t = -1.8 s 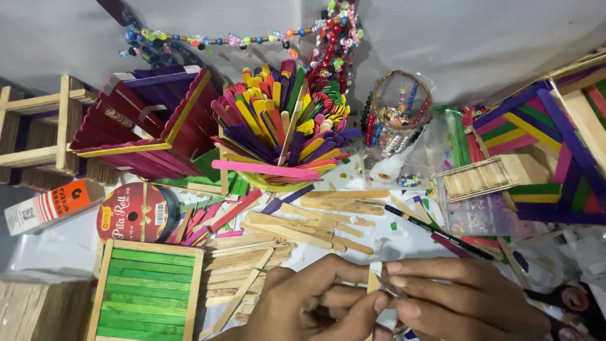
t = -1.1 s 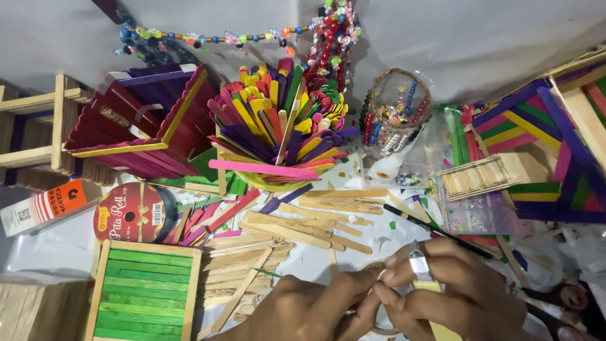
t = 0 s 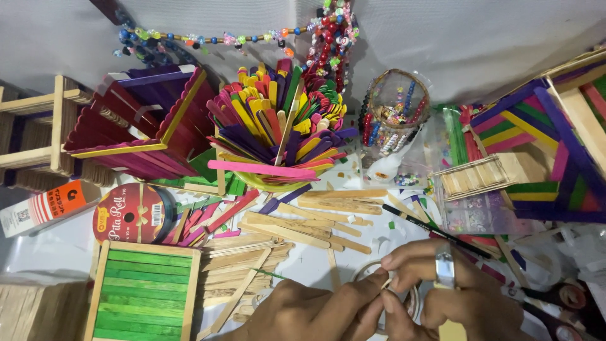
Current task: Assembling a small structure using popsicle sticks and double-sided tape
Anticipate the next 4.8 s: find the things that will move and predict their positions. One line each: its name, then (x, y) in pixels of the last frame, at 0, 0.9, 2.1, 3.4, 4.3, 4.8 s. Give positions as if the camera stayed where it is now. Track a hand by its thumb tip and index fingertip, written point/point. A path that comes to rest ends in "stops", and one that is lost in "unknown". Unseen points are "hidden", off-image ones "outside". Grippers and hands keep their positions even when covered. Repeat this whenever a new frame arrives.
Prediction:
plain wooden popsicle stick: (383, 285) (392, 291) (386, 288) (304, 242) (329, 242) (359, 255)
plain wooden popsicle stick: hidden hidden hidden hidden (392, 225) (384, 271)
cream utility knife: (449, 308) (462, 310) (473, 305) hidden (433, 310) (433, 310)
left hand: (374, 296)/(376, 279) (392, 299)/(389, 270) (388, 306)/(392, 282) (293, 260)/(302, 258) (329, 258)/(333, 249) (357, 270)/(359, 261)
right hand: (392, 290)/(431, 336) (409, 292)/outside (425, 283)/(464, 332) (332, 268)/(323, 244) (426, 264)/(418, 228) (411, 277)/(414, 286)

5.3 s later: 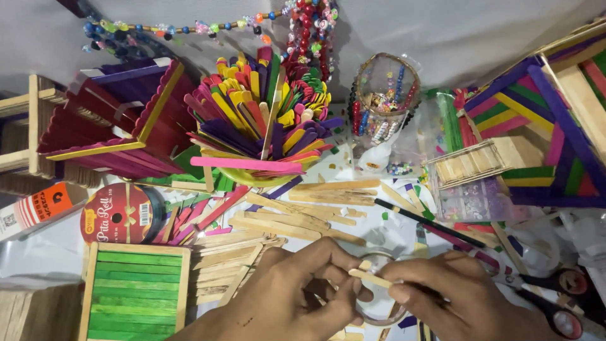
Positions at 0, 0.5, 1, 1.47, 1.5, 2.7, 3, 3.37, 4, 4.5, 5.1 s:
plain wooden popsicle stick: (361, 271) (363, 276) (363, 275) (365, 274) (365, 274) (331, 314) (340, 300) (326, 302) (242, 321) (226, 307) (244, 290)
plain wooden popsicle stick: (383, 282) (388, 284) (388, 276) (389, 274) (389, 274) (384, 270) (385, 269) (389, 261) (349, 240) (321, 221) (334, 205)
left hand: (359, 288)/(359, 277) (365, 289)/(364, 280) (365, 287)/(364, 282) (365, 287)/(370, 280) (365, 287)/(370, 281) (365, 264)/(368, 270) (359, 257)/(364, 267) (351, 261)/(351, 262) (256, 247)/(274, 216) (241, 240)/(227, 215) (250, 255)/(264, 197)
right hand: (399, 290)/(385, 273) (401, 277)/(382, 275) (397, 273)/(375, 260) (402, 272)/(375, 257) (401, 272)/(374, 257) (389, 272)/(369, 250) (394, 272)/(374, 252) (402, 263)/(386, 230) (319, 257)/(302, 233) (340, 212)/(336, 217) (336, 222)/(317, 209)

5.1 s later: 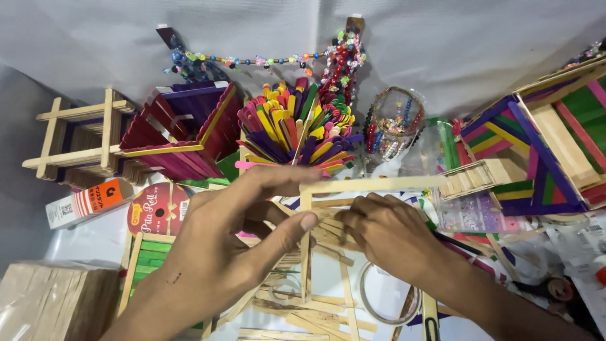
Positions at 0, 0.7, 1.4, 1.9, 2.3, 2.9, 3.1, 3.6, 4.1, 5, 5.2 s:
plain wooden popsicle stick: (306, 244) (295, 212) (305, 201) (333, 197) (347, 206) (353, 208) (353, 206) (364, 200) (358, 203) (355, 210) (361, 216)
plain wooden popsicle stick: (373, 185) (381, 204) (395, 175) (406, 152) (401, 156) (405, 160) (404, 158) (421, 151) (414, 152) (418, 162) (423, 176)
plain wooden popsicle stick: hidden hidden (405, 225) (406, 246) (391, 260) (392, 260) (392, 260) (404, 256) (403, 255) (402, 258) (397, 263)
left hand: (311, 219)/(322, 179) (293, 192)/(304, 186) (302, 185)/(316, 187) (332, 198)/(346, 190) (348, 208)/(352, 197) (359, 223)/(361, 203) (353, 215)/(361, 203) (358, 253)/(375, 238) (359, 250)/(374, 241) (351, 257)/(355, 262) (347, 270)/(373, 244)
right hand: (352, 225)/(335, 214) (364, 226)/(349, 218) (411, 234)/(404, 221) (417, 248)/(411, 251) (394, 261)/(390, 261) (394, 256)/(390, 263) (395, 255)/(390, 261) (405, 255)/(405, 261) (404, 256)/(402, 261) (400, 259)/(398, 265) (396, 265)/(393, 265)

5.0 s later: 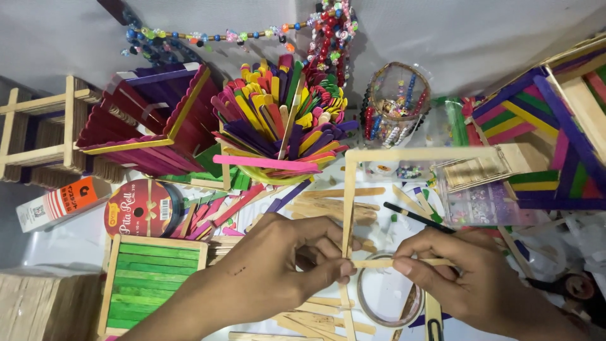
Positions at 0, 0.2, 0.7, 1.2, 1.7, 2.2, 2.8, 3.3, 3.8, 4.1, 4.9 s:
plain wooden popsicle stick: (348, 210) (355, 218) (355, 213) (362, 197) (389, 211) (381, 218) (297, 248) (275, 249) (282, 242) (287, 262) (291, 261)
plain wooden popsicle stick: (421, 153) (428, 170) (440, 160) (451, 143) (516, 153) (504, 172) (378, 193) (353, 196) (359, 191) (368, 219) (366, 210)
plain wooden popsicle stick: (402, 263) (397, 269) (404, 270) (407, 263) (425, 279) (420, 286) (359, 306) (349, 307) (355, 305) (356, 315) (345, 320)
left hand: (344, 265)/(348, 271) (338, 281)/(368, 250) (341, 281)/(371, 248) (354, 263)/(344, 289) (371, 291)/(362, 309) (358, 283)/(363, 297) (293, 303)/(295, 323) (279, 299)/(286, 322) (287, 294)/(292, 316) (291, 306)/(296, 328) (280, 323)/(292, 318)
right hand: (400, 262)/(399, 267) (396, 270)/(393, 268) (406, 268)/(399, 268) (414, 262)/(409, 265) (442, 278)/(419, 275) (429, 286)/(412, 282) (410, 306)/(404, 315) (408, 311)/(403, 324) (424, 301)/(408, 307) (416, 316)/(412, 319) (401, 316)/(400, 324)

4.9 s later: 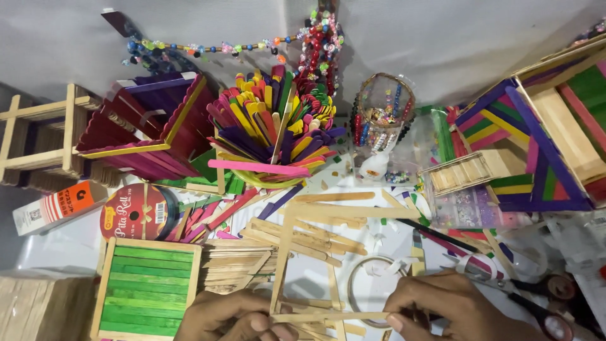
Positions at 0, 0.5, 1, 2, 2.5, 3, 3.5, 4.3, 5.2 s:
plain wooden popsicle stick: (281, 260) (260, 265) (255, 274) hidden hidden hidden (232, 248) stops
plain wooden popsicle stick: (352, 210) (329, 228) (306, 248) hidden hidden hidden (271, 228) stops
plain wooden popsicle stick: hidden hidden hidden (339, 237) (336, 251) (356, 245) (345, 249) (334, 248) (285, 238)
roll of double-sided tape: (379, 292) (379, 292) (379, 292) (452, 290) (466, 268) (445, 265) (459, 273) (506, 269) (342, 234)
left hand: (270, 319)/(283, 316) (263, 321)/(270, 305) (245, 312)/(253, 256) (319, 253)/(309, 245) (294, 255)/(314, 241) (341, 253)/(340, 234) (329, 261)/(336, 255) (333, 253)/(326, 256) (292, 232)/(306, 220)
right hand: (387, 312)/(386, 321) (391, 316)/(392, 320) (398, 289)/(395, 260) (438, 272)/(421, 247) (349, 276)/(350, 248) (411, 268)/(399, 258) (470, 253)/(461, 233) (503, 273)/(512, 250) (360, 282)/(375, 221)

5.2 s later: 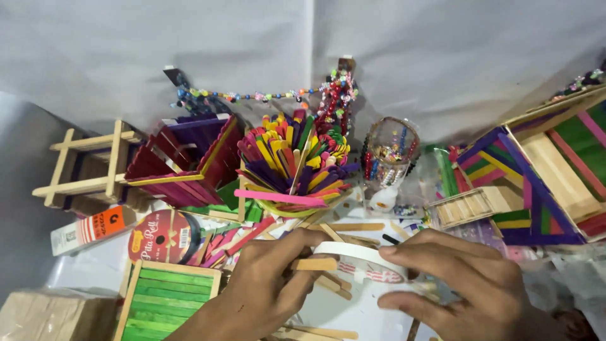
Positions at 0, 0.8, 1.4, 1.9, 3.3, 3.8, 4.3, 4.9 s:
plain wooden popsicle stick: (308, 264) (327, 281) (337, 264) (360, 287) (364, 293) (350, 309) (356, 299) (351, 328)
roll of double-sided tape: (360, 261) (364, 294) (401, 280) (403, 284) (405, 282) (397, 288) (397, 286) (386, 285)
left hand: (313, 259)/(325, 248) (350, 286)/(346, 305) (351, 275)/(365, 254) (355, 300)/(374, 255) (366, 306)/(369, 262) (359, 288)/(358, 287) (358, 293)/(355, 291) (349, 296)/(341, 301)
right hand: (377, 307)/(390, 250) (415, 322)/(379, 298) (411, 315)/(404, 294) (389, 289)/(378, 269) (377, 275)/(376, 274) (373, 283)/(365, 282) (368, 288)/(365, 282) (369, 307)/(365, 302)

